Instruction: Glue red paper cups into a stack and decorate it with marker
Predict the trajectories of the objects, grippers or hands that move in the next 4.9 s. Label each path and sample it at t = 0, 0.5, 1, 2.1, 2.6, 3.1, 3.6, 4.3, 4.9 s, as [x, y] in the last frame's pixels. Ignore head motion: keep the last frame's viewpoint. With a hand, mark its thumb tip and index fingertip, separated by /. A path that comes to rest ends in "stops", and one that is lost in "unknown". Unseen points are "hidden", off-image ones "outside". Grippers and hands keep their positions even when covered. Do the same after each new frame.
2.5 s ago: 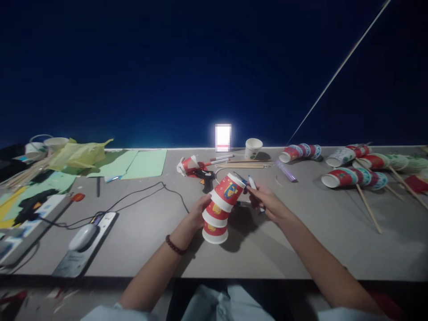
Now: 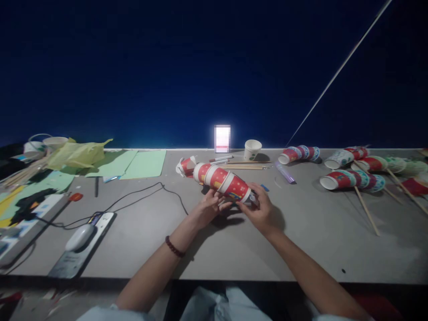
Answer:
stack of red paper cups: [223, 181] [215, 186] [217, 187] [221, 190] [221, 191] stops
white marker with blue end: [253, 198] [253, 202] [258, 199] [257, 207] [254, 208] [254, 207] [255, 207] [259, 207] [258, 208]
left hand: [222, 198]/[223, 184] [206, 185]/[221, 183] [211, 185]/[224, 185] [218, 190]/[228, 190] [218, 190]/[229, 192] [218, 191]/[228, 189] [218, 191]/[229, 190] stops
right hand: [239, 201]/[246, 186] [254, 200]/[252, 187] [256, 188]/[251, 182] [238, 204]/[237, 201] [237, 206]/[234, 203] [236, 206]/[235, 203] [237, 206]/[235, 203] [240, 204]/[239, 204] [239, 207]/[238, 205]

